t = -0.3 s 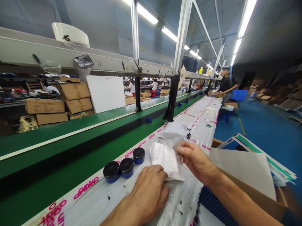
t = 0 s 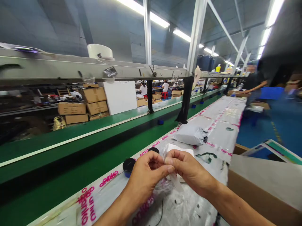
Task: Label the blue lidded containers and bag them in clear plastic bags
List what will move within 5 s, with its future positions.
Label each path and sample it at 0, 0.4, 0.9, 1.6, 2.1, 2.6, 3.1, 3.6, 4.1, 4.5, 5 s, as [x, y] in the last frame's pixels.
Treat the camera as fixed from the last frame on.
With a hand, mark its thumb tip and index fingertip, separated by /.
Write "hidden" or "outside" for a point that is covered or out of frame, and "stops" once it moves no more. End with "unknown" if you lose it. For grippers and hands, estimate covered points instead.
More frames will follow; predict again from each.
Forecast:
blue container with black lid: [128, 167] [128, 167] [128, 167] [129, 168] [114, 192] [112, 196] [112, 196] [112, 196] [113, 191] [116, 177] [114, 181]
clear plastic bag: [170, 171] [128, 179] [109, 157] [125, 152] [109, 175] [103, 188] [104, 190] [107, 191] [107, 190] [104, 177] [96, 186]
left hand: [174, 165]/[164, 165] [130, 164]/[125, 167] [109, 156]/[117, 150] [127, 177]/[129, 154] [114, 203]/[112, 173] [96, 205]/[106, 194] [91, 215]/[103, 203] [93, 216]/[105, 199] [105, 200]/[105, 203] [111, 184]/[107, 192] [105, 175]/[101, 181]
right hand: [166, 159]/[170, 165] [141, 160]/[147, 163] [134, 154]/[127, 156] [135, 159]/[133, 161] [129, 179]/[127, 182] [126, 194]/[128, 199] [125, 200]/[128, 204] [124, 206]/[123, 205] [125, 202]/[123, 209] [124, 182]/[119, 184] [126, 166]/[122, 167]

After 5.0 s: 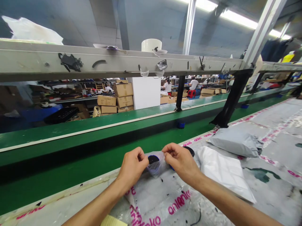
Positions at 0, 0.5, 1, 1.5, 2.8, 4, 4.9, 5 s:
clear plastic bag: [155, 163] [156, 166] [169, 162] stops
clear plastic bag: hidden hidden hidden hidden [224, 165] [237, 166] [205, 161] [200, 161]
left hand: [146, 158]/[143, 162] [148, 156]/[151, 158] [145, 151]/[142, 152] [191, 178]/[195, 179] [227, 196]/[222, 179] [225, 190]/[225, 184] [186, 158]/[197, 159] [183, 152]/[190, 152]
right hand: [166, 155]/[162, 155] [158, 175]/[154, 166] [193, 164]/[189, 161] [222, 174]/[218, 177] [228, 172]/[223, 170] [248, 164]/[244, 172] [219, 156]/[215, 159] [218, 158]/[205, 159]

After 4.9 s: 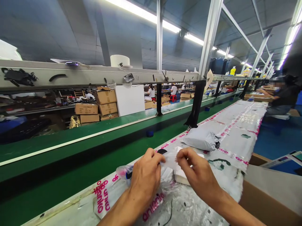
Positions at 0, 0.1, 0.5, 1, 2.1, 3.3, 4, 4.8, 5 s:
clear plastic bag: [170, 163] [166, 164] [158, 154] [157, 149] [153, 151] [155, 160] [157, 163] [154, 161] [154, 161]
left hand: [155, 163]/[164, 162] [152, 158]/[160, 156] [151, 150]/[151, 148] [146, 153]/[151, 151] [146, 162]/[149, 159] [149, 182]/[149, 170] [148, 181]/[149, 170] [150, 162]/[145, 167] [146, 158]/[145, 162]
right hand: [179, 156]/[177, 159] [177, 159]/[169, 161] [163, 167]/[157, 167] [164, 152]/[161, 153] [158, 158]/[158, 160] [163, 173]/[164, 175] [164, 182]/[163, 179] [162, 160]/[160, 162] [163, 155]/[162, 157]

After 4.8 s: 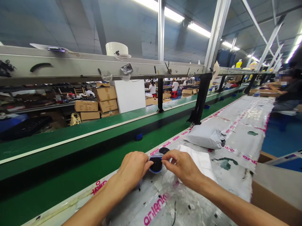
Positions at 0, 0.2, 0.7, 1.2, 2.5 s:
blue container with black lid: [137, 182] [137, 182] [137, 182] [136, 176] [144, 182]
blue container with black lid: [156, 165] [156, 164] [153, 174] [156, 174] [155, 182]
clear plastic bag: [122, 171] [122, 171] [122, 171] [132, 175] [144, 183]
clear plastic bag: [156, 161] [156, 162] [152, 170] [155, 171] [149, 180]
left hand: [152, 162]/[146, 168] [147, 158]/[146, 162] [142, 154]/[147, 151] [135, 186]/[130, 152] [147, 171]/[141, 173]
right hand: [165, 161]/[162, 162] [165, 155]/[164, 158] [159, 170]/[154, 159] [153, 159]/[153, 163] [142, 171]/[140, 170]

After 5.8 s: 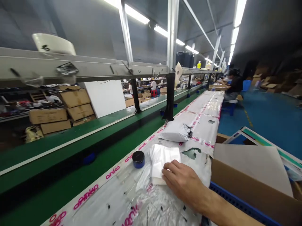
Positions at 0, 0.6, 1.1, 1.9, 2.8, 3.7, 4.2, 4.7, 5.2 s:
blue container with black lid: [89, 158] [89, 158] [62, 159] [95, 173] [79, 205] [73, 212] stops
clear plastic bag: hidden hidden hidden hidden [161, 164] [151, 180] [150, 189] [147, 177] [143, 160]
right hand: [164, 175]/[164, 178] [166, 173]/[166, 177] [165, 174]/[164, 178] [161, 173]/[163, 171] [161, 170]/[161, 174] [150, 175]/[156, 182] [151, 177]/[156, 185] [158, 175]/[149, 175] [152, 160]/[147, 162]

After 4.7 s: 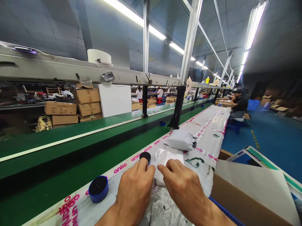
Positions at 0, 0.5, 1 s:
clear plastic bag: [157, 172] [154, 158] [146, 143]
left hand: [144, 174]/[151, 175] [144, 158]/[149, 157] [137, 146]/[140, 143]
right hand: [167, 171]/[159, 171] [162, 159]/[157, 160] [153, 144]/[151, 145]

